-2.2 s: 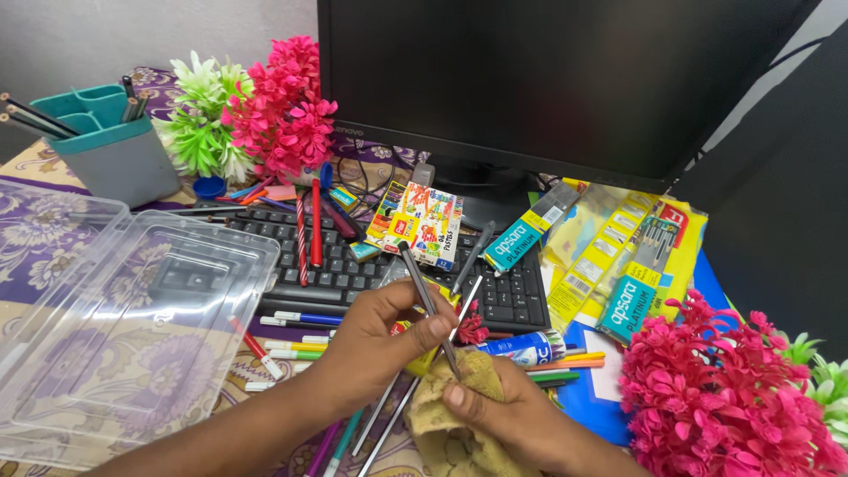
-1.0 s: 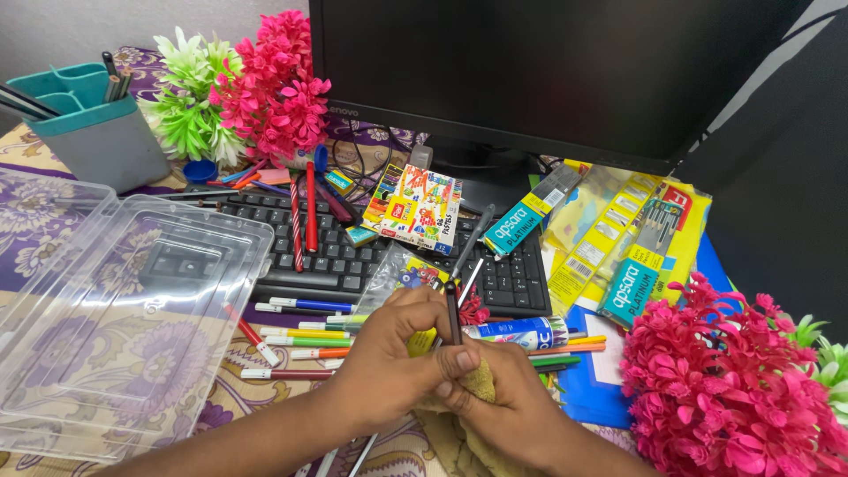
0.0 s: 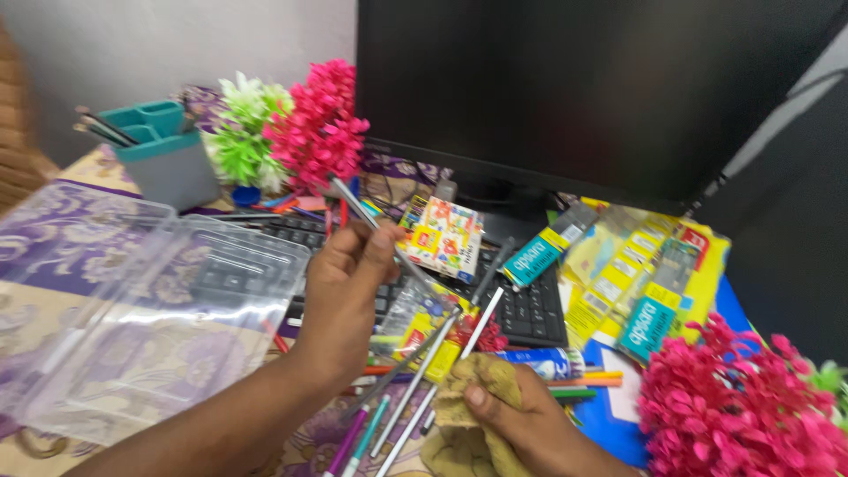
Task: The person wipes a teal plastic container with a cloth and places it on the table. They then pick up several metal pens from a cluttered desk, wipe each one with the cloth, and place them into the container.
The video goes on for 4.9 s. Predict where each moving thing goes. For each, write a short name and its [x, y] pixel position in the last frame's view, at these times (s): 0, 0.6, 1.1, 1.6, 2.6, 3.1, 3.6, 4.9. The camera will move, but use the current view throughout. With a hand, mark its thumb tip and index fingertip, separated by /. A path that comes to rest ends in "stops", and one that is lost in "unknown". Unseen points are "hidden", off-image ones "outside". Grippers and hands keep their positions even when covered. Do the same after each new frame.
yellow-green cloth: [470, 411] [488, 388] [486, 394] [488, 393] [479, 396] stops
black and silver striped pencil: [378, 232] [62, 96] [177, 163] [265, 216] [278, 221] [297, 225] [285, 221] [96, 96]
clear plastic hinged box: [132, 305] [132, 305] [132, 305] [132, 305] [98, 303] [109, 305] [114, 306] [153, 306]
left hand: [392, 231]/[402, 242] [77, 98]/[72, 89] [120, 128]/[112, 83] [219, 225]/[253, 216] [287, 230]/[285, 219] [288, 226]/[289, 216] [292, 228]/[294, 221] [84, 100]/[67, 67]
right hand: [470, 392]/[447, 390] [490, 383]/[467, 369] [492, 381]/[474, 364] [490, 382]/[479, 364] [478, 389]/[459, 376] stops

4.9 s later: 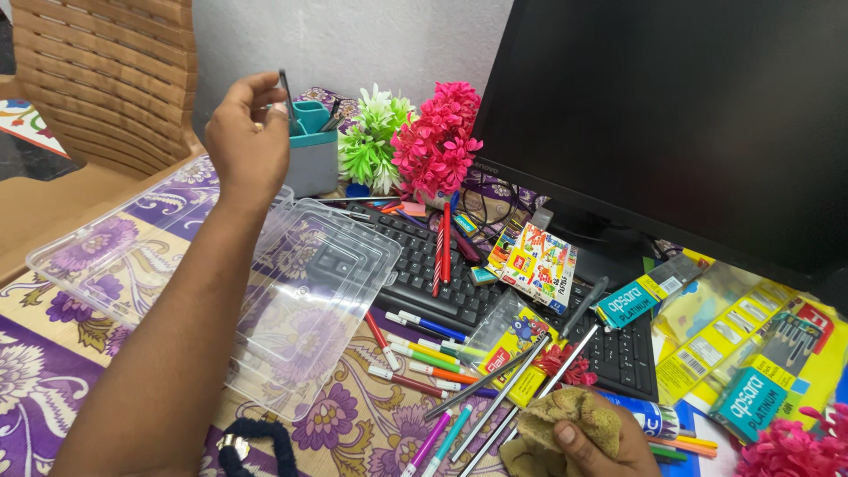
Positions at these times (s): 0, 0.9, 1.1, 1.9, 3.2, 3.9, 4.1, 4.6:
yellow-green cloth: [559, 429] [629, 435] [626, 433] [606, 436] [605, 420] [575, 473] [601, 442] [610, 429]
grey striped pencil: [474, 387] [508, 369] [503, 372] [553, 398] [566, 405] [541, 314] [585, 298] [581, 374]
left hand: [280, 103]/[274, 77] [495, 421]/[473, 393] [494, 404]/[479, 384] [555, 369]/[546, 436] [578, 413]/[577, 402] [566, 377]/[569, 395] [550, 347]/[548, 373] [557, 376]/[537, 381]
right hand: [563, 424]/[539, 403] [680, 378]/[704, 340] [661, 374]/[681, 343] [603, 421]/[601, 369] [579, 432]/[605, 400] [557, 433]/[535, 408] [628, 387]/[621, 356] [635, 377]/[643, 344]

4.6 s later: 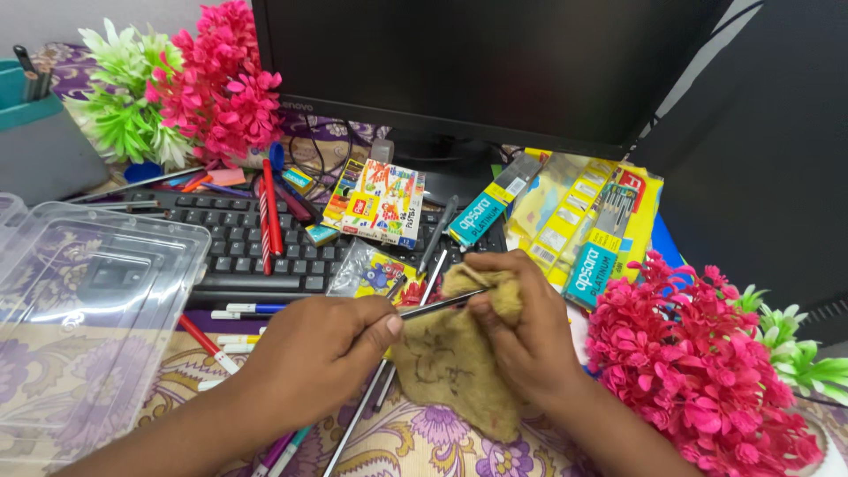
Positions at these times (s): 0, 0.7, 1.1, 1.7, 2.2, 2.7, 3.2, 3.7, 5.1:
yellow-green cloth: [457, 355] [464, 385] [475, 386] [447, 381] [469, 373] [455, 374] [438, 381] [466, 388] [404, 357]
grey striped pencil: [431, 307] [428, 327] [430, 324] [423, 354] [429, 314] [427, 307] [421, 352] [376, 278] [273, 198]
left hand: [395, 322]/[383, 332] [398, 332]/[390, 327] [400, 331]/[401, 306] [411, 348]/[414, 341] [389, 301]/[383, 297] [380, 300]/[374, 305] [426, 372]/[404, 375] [286, 219]/[282, 259] [148, 172]/[124, 130]
right hand: [470, 295]/[472, 259] [465, 347]/[472, 323] [472, 344]/[480, 319] [445, 378]/[457, 351] [485, 357]/[488, 328] [474, 345]/[477, 311] [428, 384]/[433, 350] [461, 320]/[466, 313] [395, 206]/[387, 203]

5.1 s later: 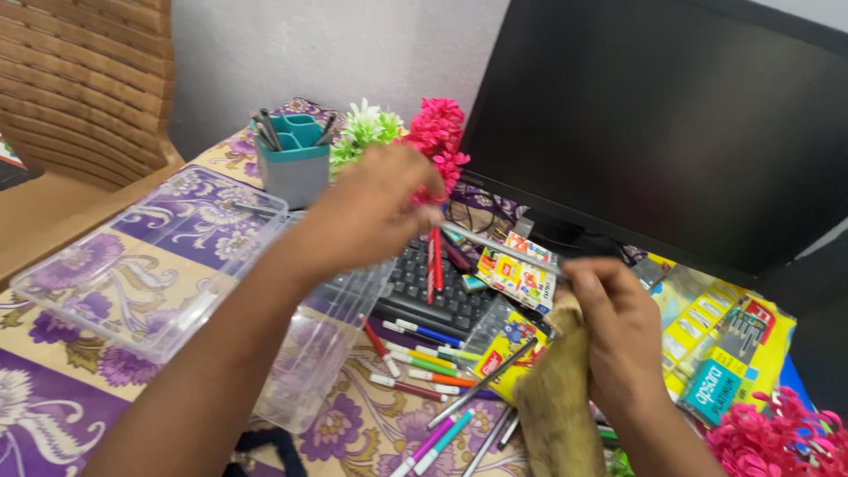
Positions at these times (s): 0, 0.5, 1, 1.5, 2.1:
yellow-green cloth: [559, 397] [392, 222] [359, 225] [531, 368] [628, 437]
grey striped pencil: [497, 246] [314, 119] [293, 120] hidden hidden
left hand: [436, 213]/[430, 184] [92, 17]/[90, 19] [145, 17]/[141, 24] [346, 120]/[351, 100] [324, 184]/[303, 111]
right hand: [580, 275]/[568, 270] [372, 101]/[366, 100] [315, 122]/[304, 74] [543, 261]/[538, 222] [731, 359]/[743, 338]

